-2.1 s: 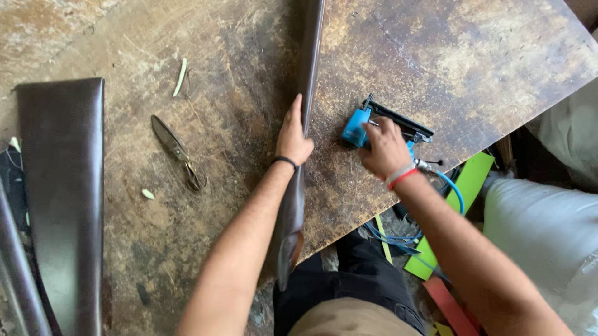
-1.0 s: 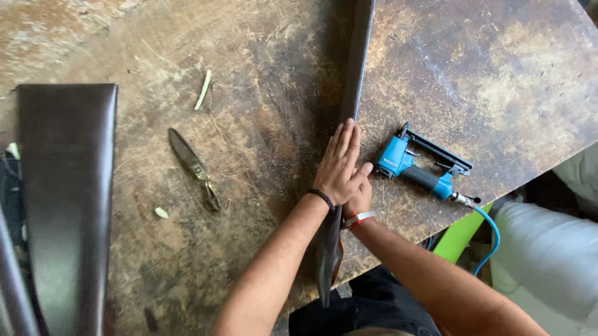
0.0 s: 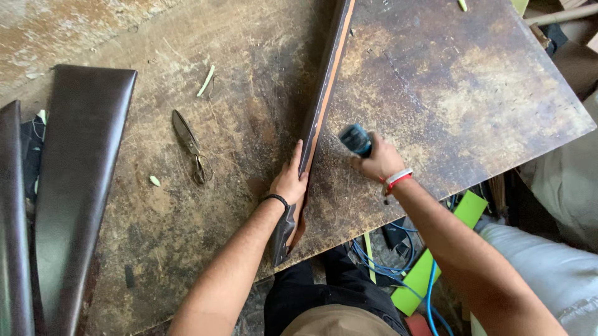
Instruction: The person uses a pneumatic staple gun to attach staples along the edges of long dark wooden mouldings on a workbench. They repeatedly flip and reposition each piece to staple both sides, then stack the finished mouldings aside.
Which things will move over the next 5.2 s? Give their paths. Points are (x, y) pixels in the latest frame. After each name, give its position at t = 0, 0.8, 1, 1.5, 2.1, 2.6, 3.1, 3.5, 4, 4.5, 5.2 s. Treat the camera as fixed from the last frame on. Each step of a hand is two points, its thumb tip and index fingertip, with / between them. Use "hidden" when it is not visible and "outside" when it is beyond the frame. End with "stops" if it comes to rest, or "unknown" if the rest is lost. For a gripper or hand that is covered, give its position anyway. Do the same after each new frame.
blue pneumatic staple gun: (360, 143) (336, 164) (332, 171) (353, 163) (381, 173) (381, 173) (381, 173) (381, 173) (361, 154) (345, 154) (338, 197)
long dark leather-covered moulding: (320, 107) (318, 115) (318, 117) (317, 116) (338, 115) (338, 122) (336, 109) (333, 88) (333, 80) (333, 88) (329, 98)
left hand: (306, 175)/(297, 141) (307, 174)/(297, 140) (306, 183)/(296, 139) (301, 184)/(289, 143) (324, 184)/(313, 161) (318, 204)/(309, 180) (331, 182)/(319, 156) (315, 198)/(307, 162) (314, 184)/(306, 149) (312, 183)/(304, 146) (313, 226)/(294, 179)
right hand: (356, 162)/(367, 143) (334, 176)/(343, 168) (331, 183)/(342, 175) (353, 180)/(361, 155) (337, 175)/(326, 182) (341, 181)/(332, 187) (334, 181)/(327, 189) (329, 184)/(333, 179) (357, 171)/(372, 155) (346, 164)/(361, 154) (340, 204)/(358, 199)

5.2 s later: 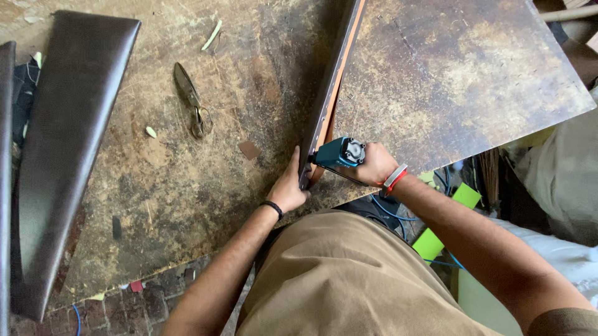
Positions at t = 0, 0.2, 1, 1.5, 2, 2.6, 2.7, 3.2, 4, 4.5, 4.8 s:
blue pneumatic staple gun: (340, 157) (336, 162) (344, 128) (348, 119) (390, 113) (398, 122) stops
long dark leather-covered moulding: (336, 61) (334, 64) (334, 54) (330, 49) (328, 30) (324, 24) (328, 24) (302, 51) (300, 71) (277, 151) (284, 169)
left hand: (311, 194)/(295, 144) (306, 189)/(296, 141) (282, 195)/(276, 159) (279, 194)/(275, 159) (255, 182)/(258, 151) (223, 174)/(223, 151) (201, 173)/(195, 154) (276, 154)/(272, 143) (276, 108)/(280, 81) (278, 167)/(273, 133) (293, 180)/(283, 137)
right hand: (341, 169)/(359, 167) (336, 175)/(358, 175) (342, 142)/(355, 137) (343, 133)/(364, 131) (378, 125)/(391, 100) (317, 44)/(309, 34) (307, 47)/(304, 40) (282, 10)/(294, 5) (338, 32)/(327, 48) (301, 156)/(299, 153) (353, 77)/(337, 93)

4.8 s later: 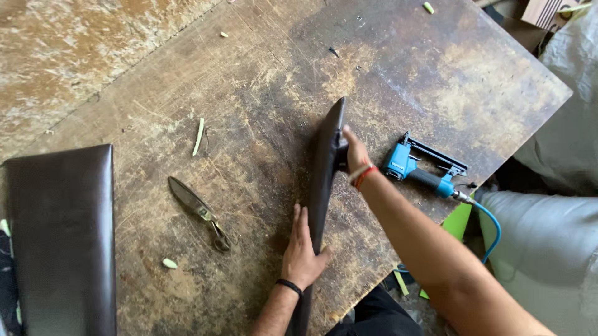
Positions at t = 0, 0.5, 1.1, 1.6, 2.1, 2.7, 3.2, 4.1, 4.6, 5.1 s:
blue pneumatic staple gun: (423, 168) (423, 168) (423, 168) (414, 164) (359, 126) (344, 120) (338, 139) (386, 147) stops
long dark leather-covered moulding: (313, 238) (315, 215) (309, 216) (296, 224) (292, 226) (297, 230) (299, 232) (310, 240) (313, 232) (297, 241)
left hand: (328, 247)/(301, 207) (324, 160)/(316, 136) (330, 149)/(313, 127) (318, 150)/(306, 114) (307, 149)/(295, 115) (313, 155)/(299, 119) (309, 158)/(298, 118) (314, 196)/(303, 177) (328, 194)/(309, 164) (309, 201)/(293, 169)
right hand: (347, 125)/(334, 143) (349, 126)/(338, 129) (338, 123)/(328, 128) (383, 184)/(409, 155) (354, 139)/(365, 134) (340, 136)/(350, 126) (337, 153)/(351, 147) (337, 166)/(323, 168) (336, 171)/(325, 177) (317, 162)/(312, 170)

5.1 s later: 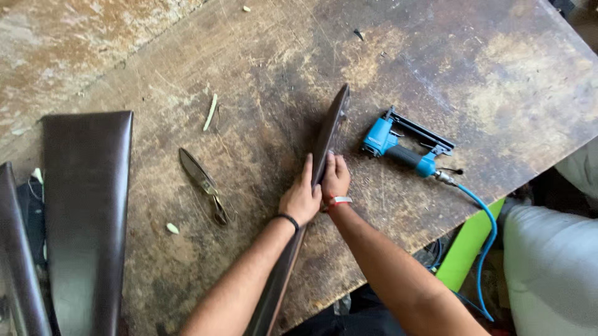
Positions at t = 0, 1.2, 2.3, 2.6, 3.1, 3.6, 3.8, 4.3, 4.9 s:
blue pneumatic staple gun: (406, 145) (352, 141) (402, 159) (403, 163) (403, 163) (403, 163) (403, 163) (398, 154) (365, 153)
long dark leather-covered moulding: (299, 229) (297, 223) (311, 205) (324, 206) (329, 196) (336, 190) (326, 186) (317, 199) (310, 207)
left hand: (317, 190)/(305, 156) (313, 180)/(304, 140) (329, 144)/(314, 107) (338, 181)/(319, 155) (326, 193)/(320, 170) (359, 173)/(347, 140) (329, 182)/(317, 157) (326, 191)/(313, 150) (323, 189)/(312, 149)
right hand: (330, 152)/(325, 159) (353, 152)/(366, 144) (367, 175)/(373, 159) (347, 168)/(339, 175) (356, 151)/(342, 154) (354, 160)/(339, 165) (347, 152)/(337, 157) (380, 177)/(400, 146) (359, 165)/(370, 159)

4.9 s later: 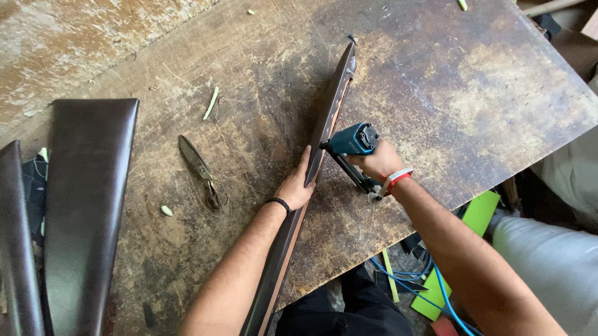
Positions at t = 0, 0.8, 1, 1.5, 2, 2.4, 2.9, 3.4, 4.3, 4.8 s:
blue pneumatic staple gun: (353, 149) (335, 183) (340, 180) (395, 160) (395, 160) (395, 160) (395, 160) (395, 160) (372, 146) (340, 147)
long dark leather-covered moulding: (301, 201) (300, 206) (300, 205) (316, 172) (313, 172) (322, 171) (323, 162) (317, 164) (303, 171) (303, 174)
left hand: (314, 185)/(305, 145) (313, 191)/(303, 144) (312, 185)/(300, 143) (332, 144)/(314, 110) (322, 169)/(306, 147) (334, 147)/(316, 120) (313, 204)/(301, 181) (333, 138)/(318, 106) (307, 175)/(295, 136) (305, 176)/(293, 138)
right hand: (348, 161)/(360, 158) (338, 197)/(357, 195) (342, 193)/(356, 189) (361, 179)/(364, 165) (321, 185)/(319, 187) (337, 150)/(329, 156) (341, 156)/(333, 164) (329, 150)/(322, 147) (367, 163)/(382, 142) (338, 154)/(345, 157)

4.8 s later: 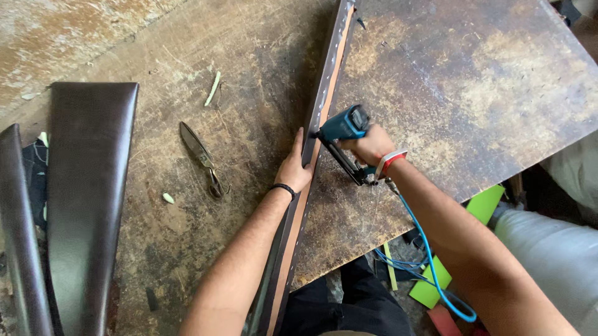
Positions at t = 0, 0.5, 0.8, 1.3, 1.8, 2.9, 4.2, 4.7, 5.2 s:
blue pneumatic staple gun: (346, 137) (345, 156) (391, 145) (394, 149) (394, 149) (394, 149) (350, 139) (342, 179) (373, 156)
long dark leather-covered moulding: (306, 163) (310, 164) (313, 156) (320, 165) (326, 158) (323, 153) (314, 152) (314, 162) (317, 151)
left hand: (309, 166)/(298, 126) (312, 170)/(299, 125) (327, 135)/(309, 98) (323, 207)/(303, 174) (323, 174)/(311, 150) (326, 170)/(312, 133) (314, 165)/(304, 122) (308, 199)/(302, 151) (308, 199)/(299, 160)
right hand: (343, 145)/(350, 147) (342, 169)/(353, 164) (368, 160)/(375, 140) (333, 169)/(328, 169) (344, 136)/(333, 140) (333, 132)/(327, 141) (350, 155)/(354, 154) (343, 193)/(350, 195) (375, 177)/(384, 150)

